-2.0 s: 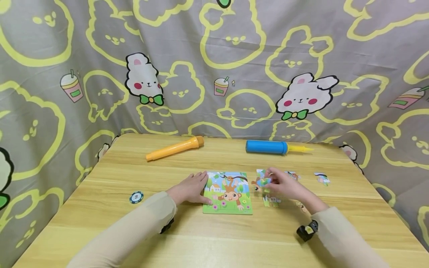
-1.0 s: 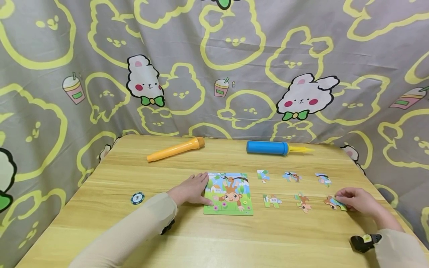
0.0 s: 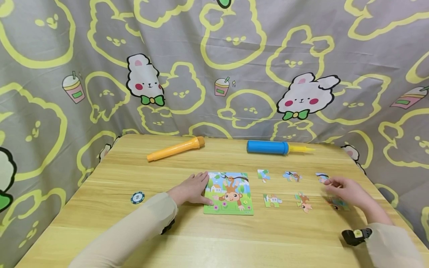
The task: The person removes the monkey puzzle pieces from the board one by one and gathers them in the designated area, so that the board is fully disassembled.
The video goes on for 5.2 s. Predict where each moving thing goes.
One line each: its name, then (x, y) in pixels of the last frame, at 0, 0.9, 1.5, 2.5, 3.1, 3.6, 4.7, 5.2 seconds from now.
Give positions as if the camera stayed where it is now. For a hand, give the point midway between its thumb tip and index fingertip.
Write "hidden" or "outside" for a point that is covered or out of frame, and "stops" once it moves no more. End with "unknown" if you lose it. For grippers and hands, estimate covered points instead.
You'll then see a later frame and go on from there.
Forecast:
green corner puzzle piece with two flowers: (212, 207) (212, 207) (212, 207) (213, 204) (213, 200) (231, 198) (280, 234) (282, 240)
right hand: (326, 187) (247, 192) (219, 202) (215, 202) (215, 195) (239, 193) (286, 229) (288, 237)

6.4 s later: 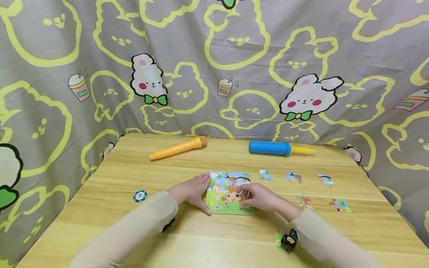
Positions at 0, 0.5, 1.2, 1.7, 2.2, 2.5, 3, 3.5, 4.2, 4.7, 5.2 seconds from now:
green edge puzzle piece with pink flower: (231, 208) (231, 208) (230, 206) (230, 203) (241, 197) (263, 195) (301, 223) (322, 241) stops
right hand: (238, 201) (236, 207) (234, 206) (235, 200) (245, 194) (269, 193) (307, 218) (327, 235) (314, 218) (269, 194) (247, 198)

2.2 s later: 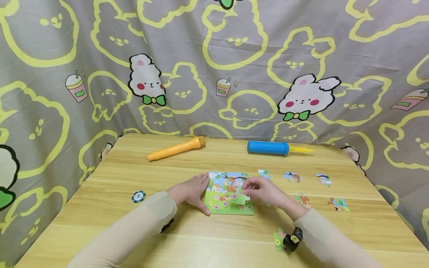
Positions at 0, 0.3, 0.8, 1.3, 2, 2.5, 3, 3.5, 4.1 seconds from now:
green edge puzzle piece with pink flower: (239, 197) (261, 195) (299, 223) (320, 240) stops
right hand: (244, 193) (267, 193) (306, 217) (326, 234) (313, 217) (267, 194) (245, 198) (242, 201) (242, 202)

